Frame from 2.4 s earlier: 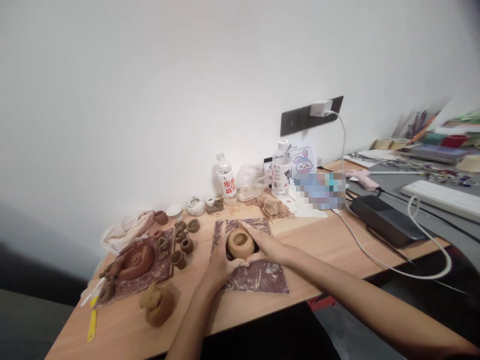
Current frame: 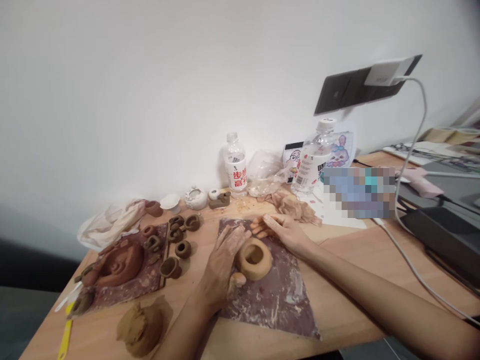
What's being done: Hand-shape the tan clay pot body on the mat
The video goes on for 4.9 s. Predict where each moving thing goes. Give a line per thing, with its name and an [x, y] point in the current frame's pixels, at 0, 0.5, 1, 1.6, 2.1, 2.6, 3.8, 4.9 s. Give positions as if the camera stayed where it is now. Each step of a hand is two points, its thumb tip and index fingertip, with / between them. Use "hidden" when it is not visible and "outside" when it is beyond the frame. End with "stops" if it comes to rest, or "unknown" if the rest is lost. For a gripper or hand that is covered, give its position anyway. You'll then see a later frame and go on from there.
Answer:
left hand: [246, 282]/[251, 236] [252, 284]/[256, 236] [244, 270]/[246, 232] [236, 253]/[246, 232] [261, 273]/[252, 232] [268, 295]/[250, 229] [255, 291]/[244, 230] [242, 268]/[237, 227]
right hand: [263, 217]/[255, 226] [260, 220]/[253, 229] [259, 221]/[253, 230] [259, 222]/[253, 230] [261, 227]/[248, 226] [271, 297]/[239, 228] [260, 291]/[246, 222] [273, 284]/[246, 222]

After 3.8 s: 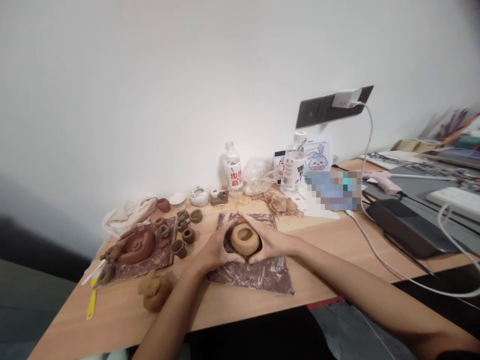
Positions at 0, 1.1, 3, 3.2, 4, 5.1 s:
left hand: [245, 263]/[238, 217] [236, 248]/[232, 217] [217, 220]/[226, 217] [215, 218]/[221, 215] [216, 219]/[218, 213] [222, 227]/[224, 219]
right hand: [250, 264]/[239, 210] [259, 256]/[240, 212] unknown

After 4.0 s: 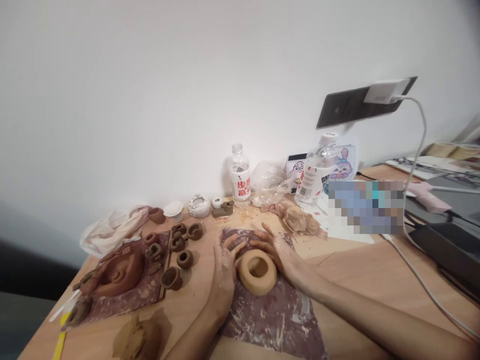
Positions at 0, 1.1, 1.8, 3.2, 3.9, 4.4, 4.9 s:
left hand: [222, 245]/[223, 231] [229, 255]/[231, 240] [230, 255]/[237, 243] [228, 249]/[229, 234] stops
right hand: [273, 236]/[262, 221] [274, 248]/[270, 253] [262, 278]/[254, 267] [248, 257]/[248, 260] [245, 252]/[246, 257] [245, 252]/[247, 257] [243, 251]/[243, 254]

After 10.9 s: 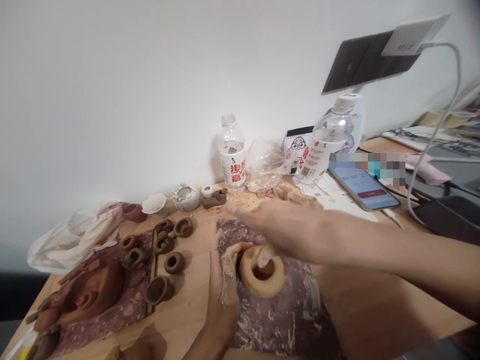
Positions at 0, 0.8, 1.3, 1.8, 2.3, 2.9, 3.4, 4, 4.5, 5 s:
left hand: [228, 255]/[242, 239] [231, 267]/[211, 240] [234, 255]/[215, 231] unknown
right hand: [262, 238]/[241, 230] [292, 249]/[276, 240] [295, 267]/[278, 252] [296, 292]/[270, 245] [274, 321]/[246, 257] [259, 317]/[232, 252] [256, 316]/[233, 246] [249, 312]/[233, 251] [261, 203]/[247, 205] [246, 193]/[244, 188]

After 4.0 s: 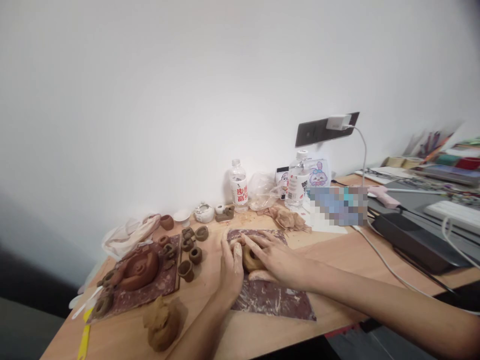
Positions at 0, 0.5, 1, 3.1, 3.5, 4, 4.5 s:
left hand: [237, 241]/[229, 229] [233, 240]/[226, 229] [234, 240]/[226, 229] [239, 253]/[238, 238] [253, 276]/[242, 251] [250, 258]/[233, 238] [256, 308]/[237, 251]
right hand: [248, 279]/[239, 238] [260, 215]/[250, 217] [250, 210]/[249, 207] unknown

